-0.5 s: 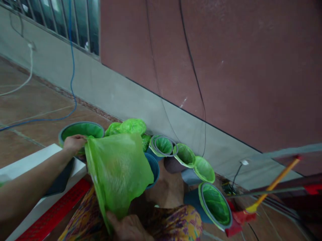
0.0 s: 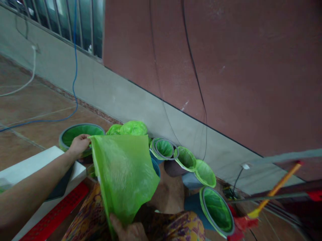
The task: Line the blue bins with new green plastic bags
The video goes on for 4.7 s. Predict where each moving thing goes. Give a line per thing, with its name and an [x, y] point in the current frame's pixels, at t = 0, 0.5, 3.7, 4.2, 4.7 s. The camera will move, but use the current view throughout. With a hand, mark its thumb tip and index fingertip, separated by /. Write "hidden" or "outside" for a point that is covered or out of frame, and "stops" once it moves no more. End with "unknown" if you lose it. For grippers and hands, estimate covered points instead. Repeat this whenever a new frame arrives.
green plastic bag: [124, 174] [131, 163] [106, 193] [104, 189] [139, 179]
right hand: [113, 238]/[110, 219] [155, 202]/[151, 199] [148, 177]/[150, 171] unknown

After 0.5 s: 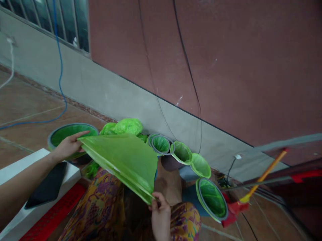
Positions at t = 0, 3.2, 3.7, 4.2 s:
green plastic bag: [126, 161] [101, 192] [99, 188] [133, 176]
right hand: [152, 197]/[148, 194] [144, 173]/[147, 167] unknown

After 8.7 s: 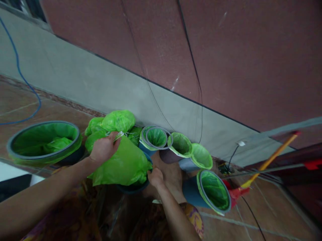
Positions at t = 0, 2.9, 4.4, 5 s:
green plastic bag: [122, 165] [144, 172] [144, 176] [139, 177]
left hand: [120, 139]/[116, 134] [138, 178]/[136, 179] [141, 150]/[140, 152] [131, 152]/[134, 151]
right hand: [149, 172]/[150, 168] [155, 165]/[151, 162] [152, 174]/[151, 168] [157, 160]/[153, 163]

